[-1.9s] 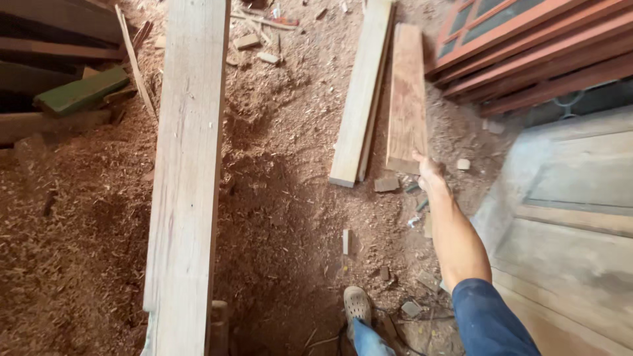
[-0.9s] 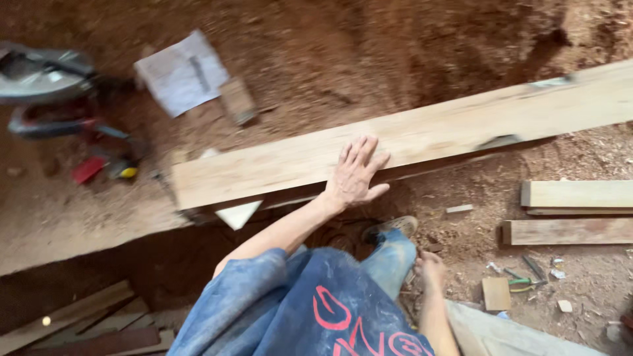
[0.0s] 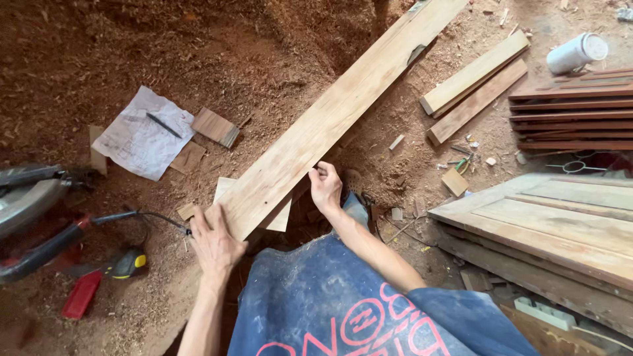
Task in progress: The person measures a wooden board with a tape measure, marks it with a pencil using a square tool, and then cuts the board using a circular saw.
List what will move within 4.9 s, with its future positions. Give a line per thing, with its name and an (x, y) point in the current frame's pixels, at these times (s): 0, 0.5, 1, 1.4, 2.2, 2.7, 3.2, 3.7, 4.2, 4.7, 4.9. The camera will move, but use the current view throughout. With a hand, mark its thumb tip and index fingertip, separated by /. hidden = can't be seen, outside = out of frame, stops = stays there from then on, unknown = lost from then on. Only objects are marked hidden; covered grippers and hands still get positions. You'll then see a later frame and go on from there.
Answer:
long pale wooden board: (356, 94) (345, 98) (369, 85) (343, 77) (313, 120) (320, 126) (312, 151) (314, 148) (320, 142) (296, 150) (302, 153)
left hand: (246, 244)/(216, 204) (234, 247)/(209, 239) (218, 284)/(212, 265) (212, 280)/(196, 265) (172, 315)/(161, 306) (175, 341)/(171, 330) (173, 331)/(168, 319) (166, 338)/(159, 326) (153, 313)/(150, 303) (130, 292)/(134, 290) (152, 286)/(158, 288)
right hand: (313, 168)/(319, 164) (324, 128)/(328, 125) (329, 146)/(334, 140) (307, 142)/(332, 141) (250, 189)/(273, 186) (277, 173)/(280, 179) (295, 172)/(290, 178) (319, 162)/(310, 163) (307, 161)/(301, 158) (295, 150)/(306, 150) (294, 165)/(304, 160)

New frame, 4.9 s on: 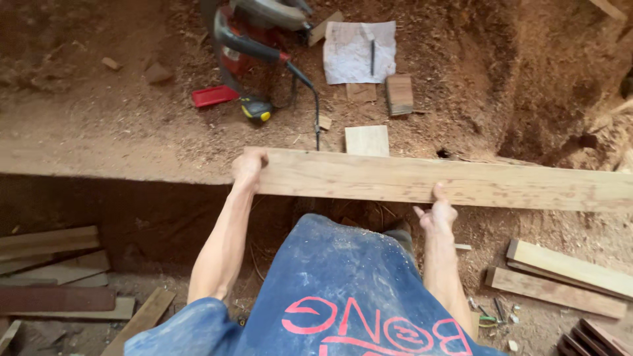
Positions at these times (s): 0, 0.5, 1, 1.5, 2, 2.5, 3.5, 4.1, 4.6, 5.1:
long pale wooden board: (450, 182) (465, 179) (424, 168) (418, 144) (432, 150) (451, 172) (465, 181) stops
black and yellow tape measure: (256, 110) (256, 110) (256, 110) (256, 110) (256, 110) (256, 110) (237, 169) (344, 234) (367, 247) (426, 197)
thin wooden pencil: hidden hidden hidden hidden (273, 88) (429, 183) (387, 200) hidden hidden hidden
left hand: (265, 157)/(264, 162) (262, 163)/(258, 170) (258, 159)/(253, 165) (247, 150)/(245, 161) (247, 152)/(244, 160) (251, 127)/(240, 124) (243, 145)/(244, 154) (332, 226)/(325, 219) (362, 249)/(352, 241) (246, 181)/(238, 172)
right hand: (438, 183)/(437, 186) (438, 196)/(449, 209) (331, 144)/(331, 142) (292, 81)/(296, 84) (271, 118)/(270, 117) (425, 182)/(425, 176) (371, 178)/(375, 171) (347, 249)/(347, 215) (363, 269)/(359, 244) (413, 201)/(425, 197)

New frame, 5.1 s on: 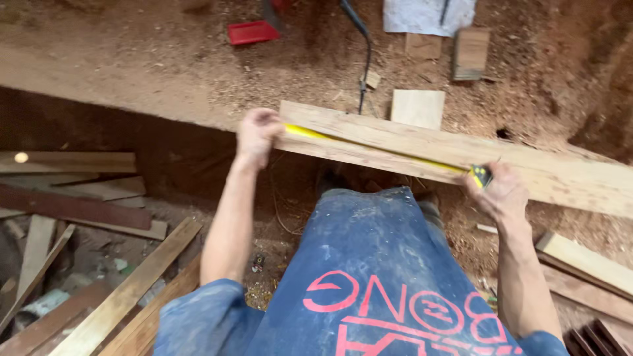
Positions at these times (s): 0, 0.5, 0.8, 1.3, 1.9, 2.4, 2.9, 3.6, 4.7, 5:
long pale wooden board: (475, 163) (475, 163) (475, 163) (475, 163) (475, 163) (475, 163) (475, 163) (475, 163) (475, 163) (504, 174)
black and yellow tape measure: (481, 176) (524, 173) (520, 178) (521, 178) (519, 174) (516, 176) (516, 175) (515, 173) (463, 153) (469, 164)
thin wooden pencil: hidden (544, 174) (534, 181) (536, 182) (534, 177) (526, 181) (526, 179) (527, 176) (485, 156) (504, 174)
left hand: (282, 126)/(275, 114) (274, 117)/(266, 110) (276, 115)/(267, 110) (276, 114)/(269, 109) (273, 113)/(267, 111) (270, 117)/(264, 115) (270, 116)/(265, 114) (271, 115)/(266, 114) (349, 128)/(314, 108) (391, 161)/(368, 133)
right hand: (463, 177)/(477, 174) (512, 165)/(536, 167) (510, 167)/(533, 172) (513, 167)/(534, 171) (510, 164)/(531, 167) (504, 166)/(526, 167) (502, 166)/(525, 167) (502, 162)/(525, 166) (457, 148)/(478, 151) (464, 158)/(488, 158)

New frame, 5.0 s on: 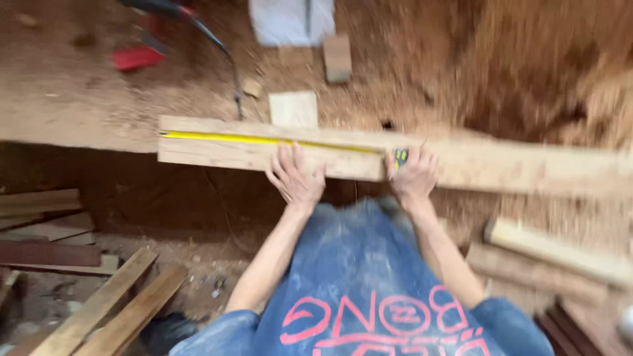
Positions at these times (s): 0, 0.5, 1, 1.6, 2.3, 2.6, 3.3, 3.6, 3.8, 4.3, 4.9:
long pale wooden board: (425, 163) (460, 166) (451, 162) (438, 165) (420, 188) (439, 187) (489, 189) (501, 196) (496, 194) (422, 190) (429, 196)
black and yellow tape measure: (400, 157) (450, 183) (461, 190) (455, 193) (451, 202) (429, 221) (455, 230) (465, 216) (462, 214) (458, 214) (446, 210)
thin wooden pencil: (426, 163) (460, 186) (473, 193) (467, 196) (458, 204) hidden hidden hidden hidden hidden hidden
left hand: (325, 168)/(297, 145) (339, 168)/(333, 159) (384, 174)/(381, 172) (397, 179)/(395, 159) (381, 189)/(373, 178) (354, 206)/(342, 186) (320, 190)/(356, 164) (338, 181)/(363, 179) (337, 188)/(350, 169) (330, 184)/(338, 175) (322, 191)/(325, 189)
right hand: (388, 154)/(409, 150) (437, 176)/(458, 176) (448, 184)/(468, 181) (443, 188)/(463, 185) (443, 197)/(459, 195) (415, 221)/(431, 215) (470, 220)/(461, 211) (486, 211)/(476, 199) (482, 209)/(472, 196) (478, 207)/(466, 200) (467, 202)/(449, 181)

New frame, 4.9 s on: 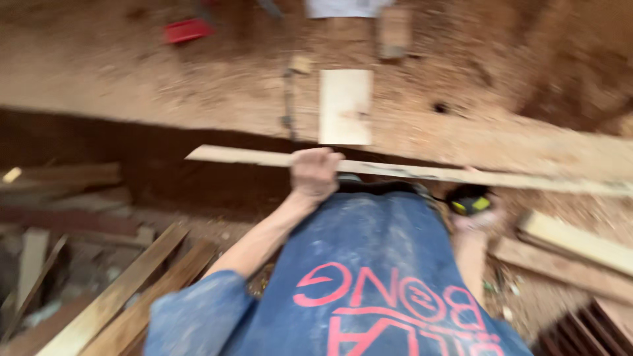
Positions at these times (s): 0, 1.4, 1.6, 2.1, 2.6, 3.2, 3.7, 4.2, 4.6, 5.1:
long pale wooden board: (445, 175) outside outside (213, 32) (195, 86) (247, 103) (245, 94) (222, 82) (220, 82) (211, 92)
black and yellow tape measure: (469, 201) (481, 77) (418, 85) (491, 215) (482, 219) (486, 167) (459, 158) (450, 137) (394, 24) (393, 52)
thin pale rectangular wood piece: (345, 107) (345, 107) (345, 107) (345, 107) (345, 107) (345, 107) (345, 107) (345, 107) (382, 36) (377, 60)
left hand: (334, 160)/(337, 159) (458, 47)/(418, 8) outside (163, 27)/(197, 13) (181, 63)/(190, 67) (189, 78)/(213, 64) (202, 94)/(216, 85) (336, 120)/(364, 63) (345, 114)/(379, 67) (331, 116)/(363, 71)
right hand: (493, 194)/(476, 170) (457, 93)/(510, 23) (400, 96)/(434, 25) (483, 207)/(506, 194) (500, 178)/(503, 179) (510, 143)/(513, 146) (477, 135)/(480, 139) (439, 125)/(452, 128) (391, 25)/outside (401, 53)/(397, 41)

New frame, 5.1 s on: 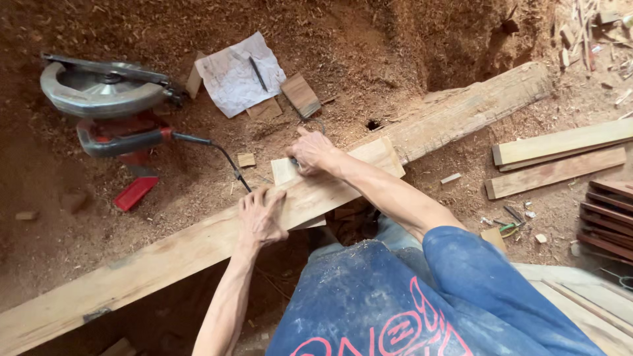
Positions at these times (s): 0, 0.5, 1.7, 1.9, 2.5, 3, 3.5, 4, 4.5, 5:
long pale wooden board: (183, 254) (145, 260) (190, 262) (183, 251) stops
black and yellow tape measure: (297, 161) (300, 146) stops
try square with red handle: (135, 192) (135, 192) (47, 261) (189, 227) (358, 187) (354, 180) (355, 177) (355, 176) (359, 174) (360, 171)
thin wooden pencil: hidden hidden (338, 222) (316, 233) (371, 219) (372, 214) (376, 215) (376, 213) (418, 206) (380, 171)
thin pale rectangular wood piece: (289, 174) (275, 187) stops
left hand: (279, 234)/(282, 192) (262, 249)/(261, 203) (80, 265)/(60, 274) (230, 255)/(220, 240) (347, 241)/(355, 198) (340, 238)/(354, 206) (342, 236)/(356, 206) (343, 235)/(357, 204) (348, 234)/(360, 203) (349, 235)/(363, 204)
right hand: (302, 162)/(294, 154) (293, 164)/(295, 148) (335, 224)/(335, 219) (305, 243)/(308, 228) (350, 225)/(350, 224) (352, 216)/(352, 218) (356, 216)/(355, 218) (356, 214)/(356, 216) (410, 203)/(397, 200) (376, 169)/(374, 164)

